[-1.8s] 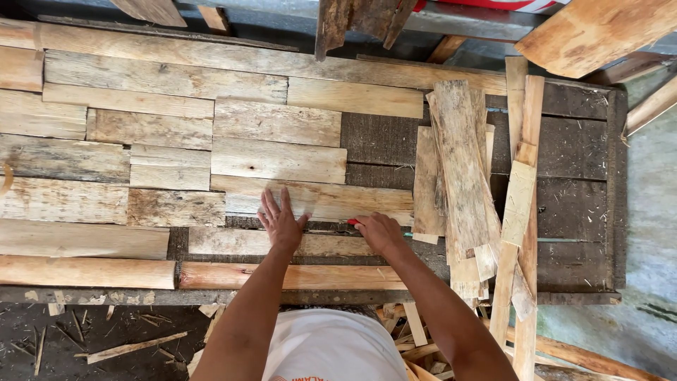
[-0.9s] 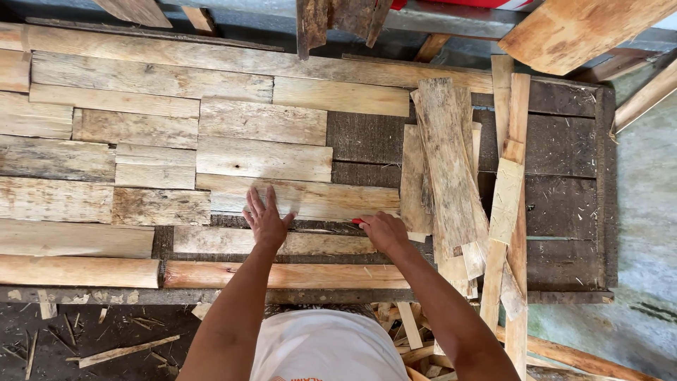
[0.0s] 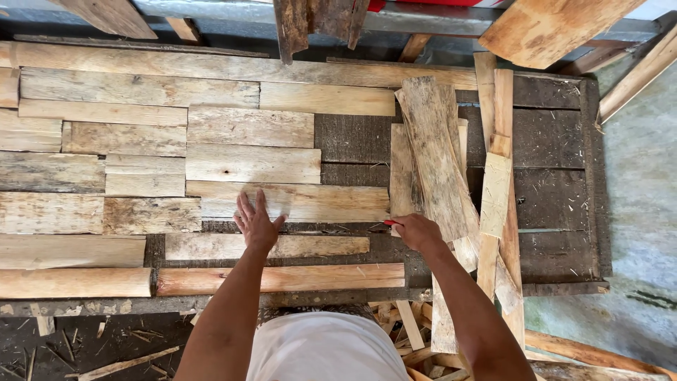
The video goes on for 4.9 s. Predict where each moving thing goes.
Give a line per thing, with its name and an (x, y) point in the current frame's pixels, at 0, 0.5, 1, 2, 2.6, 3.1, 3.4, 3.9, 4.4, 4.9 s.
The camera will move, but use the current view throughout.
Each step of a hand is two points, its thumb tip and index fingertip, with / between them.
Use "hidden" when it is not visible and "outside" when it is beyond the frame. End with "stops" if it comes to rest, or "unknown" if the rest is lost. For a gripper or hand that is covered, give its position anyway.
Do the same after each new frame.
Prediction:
red utility knife: (389, 222) (391, 222) (417, 226) (379, 223) (328, 218) (330, 221) (336, 223) (327, 259) (313, 294) (310, 258)
thin wood sliver: hidden hidden (320, 229) (307, 222) (295, 227) (293, 230) (307, 233) (310, 260) (280, 331) hidden
left hand: (286, 216)/(258, 188) (286, 216)/(257, 188) (286, 217)/(257, 187) (275, 223)/(271, 217) (275, 228)/(271, 223) (274, 230)/(275, 226) (288, 240)/(284, 239) (296, 274)/(296, 273) (267, 297)/(268, 296) (243, 257)/(242, 252)
right hand: (396, 226)/(392, 220) (396, 226)/(393, 222) (422, 229)/(416, 226) (371, 233)/(380, 233) (323, 225)/(330, 223) (327, 228)/(331, 226) (332, 231)/(338, 230) (326, 271)/(333, 268) (314, 309)/(319, 307) (304, 269)/(310, 262)

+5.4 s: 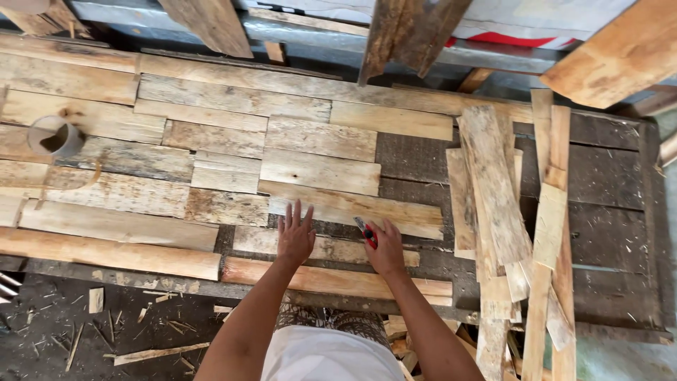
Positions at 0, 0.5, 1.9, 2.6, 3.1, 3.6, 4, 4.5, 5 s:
red utility knife: (368, 233) (363, 230) (372, 225) (389, 221) (386, 219) (376, 208) stops
left hand: (313, 230)/(310, 204) (313, 226)/(307, 200) (352, 208)/(347, 184) (363, 206)/(358, 184) (365, 211)/(364, 190) stops
right hand: (365, 242)/(371, 222) (360, 239)/(367, 218) (370, 236)/(378, 217) (375, 226)/(388, 222) (384, 233)/(393, 214) (371, 225)/(381, 200) stops

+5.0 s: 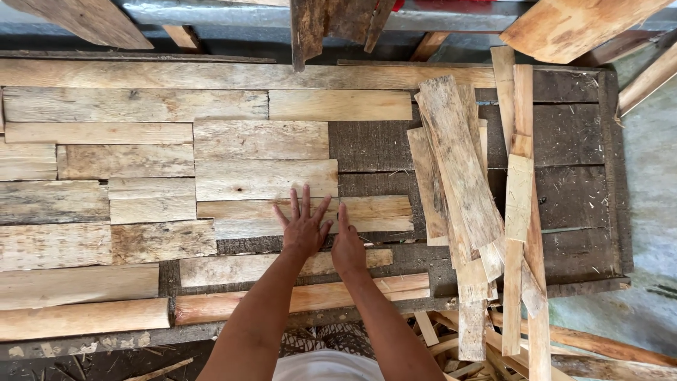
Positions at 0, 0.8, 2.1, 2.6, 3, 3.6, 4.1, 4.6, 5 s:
red utility knife: (341, 215) (340, 227) (344, 218) (351, 216) (352, 217) (343, 219) (342, 219) (343, 223) (344, 241)
right hand: (338, 234)/(344, 204) (337, 249)/(343, 219) (341, 236)/(347, 207) (349, 240)/(354, 209) (348, 234)/(357, 207) (341, 236)/(349, 209) (339, 234)/(347, 206) (339, 241)/(348, 213) (340, 265)/(348, 238)

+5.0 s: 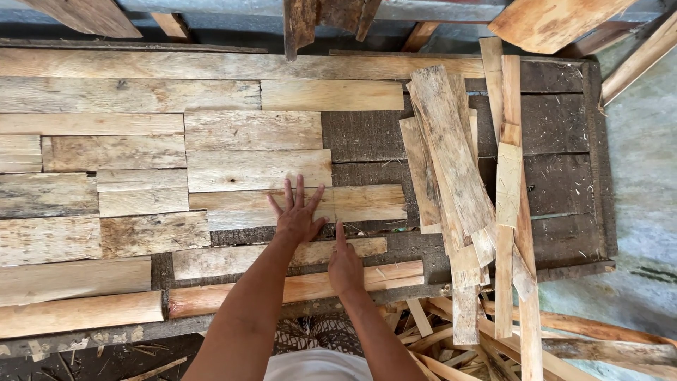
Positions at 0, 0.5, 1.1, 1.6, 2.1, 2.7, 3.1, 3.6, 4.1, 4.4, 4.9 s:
red utility knife: (337, 229) (338, 214) (334, 206) (334, 212) (341, 237) (333, 205) (331, 203) (336, 232) (337, 208) (334, 205) (333, 211)
right hand: (334, 252)/(341, 225) (336, 234)/(344, 205) (333, 222)/(339, 194) (330, 230)/(339, 201) (338, 257)/(346, 228) (332, 222)/(338, 193) (330, 220)/(337, 192) (333, 255)/(340, 224) (335, 226)/(341, 197) (332, 221)/(337, 194) (330, 230)/(338, 200)

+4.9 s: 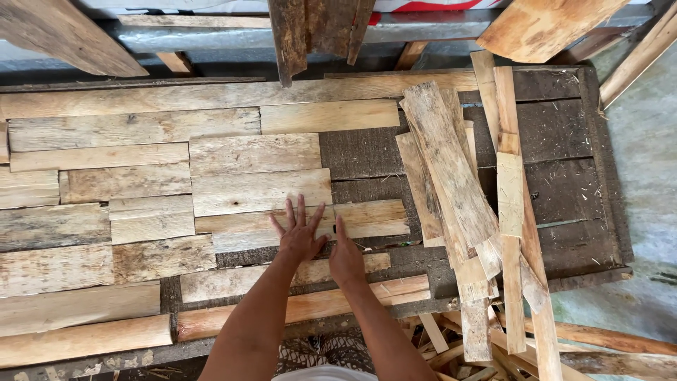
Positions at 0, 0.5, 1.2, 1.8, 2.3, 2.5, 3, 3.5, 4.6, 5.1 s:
red utility knife: (336, 226) (345, 264) (407, 213) (436, 233) (377, 297) (360, 317) (352, 285) (324, 245) (315, 268) (319, 264)
wide tan and gray wood strip: (306, 224) (271, 225) (268, 226) (264, 229) stops
narrow speckled wood strip: (297, 274) (297, 274) (297, 274) (297, 274) (297, 274) (297, 274) (297, 274) (297, 274) (283, 272) (285, 272)
short tan wood piece: hidden (371, 218) (367, 218) (385, 230) (326, 327) (312, 349) hidden hidden hidden hidden
left hand: (330, 237)/(323, 203) (330, 235)/(323, 202) (328, 234)/(320, 201) (319, 238)/(305, 210) (270, 277)/(271, 269) (259, 290)/(259, 283) (254, 284)/(246, 265) (252, 267)/(233, 244) (269, 289)/(259, 266) (271, 288)/(261, 266)
right hand: (334, 245)/(341, 215) (344, 285)/(349, 257) (397, 222)/(407, 217) (418, 237)/(424, 235) (366, 316)/(368, 309) (354, 334)/(356, 331) (343, 300)/(345, 288) (322, 261)/(324, 238) (319, 277)/(326, 265) (325, 275)/(329, 262)

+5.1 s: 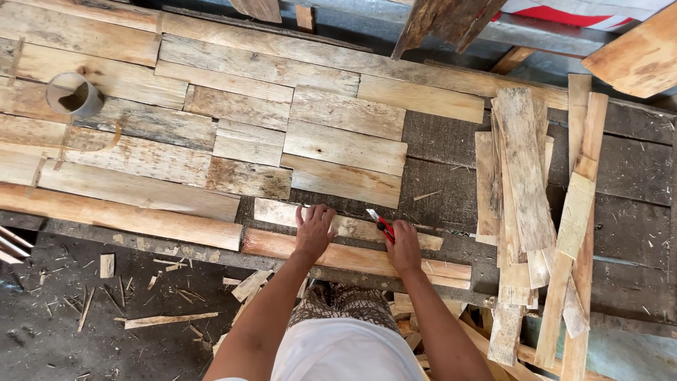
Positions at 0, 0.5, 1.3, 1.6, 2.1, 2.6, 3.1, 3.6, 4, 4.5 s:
red utility knife: (383, 225) (442, 218) (396, 216) (410, 207) (407, 203) (406, 201) (406, 200) (405, 197) stops
narrow speckled wood strip: (347, 226) (346, 219) (362, 197) (375, 203) (384, 217) (382, 214) stops
left hand: (336, 233)/(333, 211) (338, 210)/(337, 209) (370, 222)/(366, 221) (350, 220)/(343, 219) (339, 224)/(327, 200) stops
right hand: (386, 237)/(393, 227) (427, 223)/(440, 216) (387, 220)/(390, 219) (405, 212)/(412, 212) (402, 208)/(411, 211) (401, 208)/(409, 208) (402, 206)/(409, 206) stops

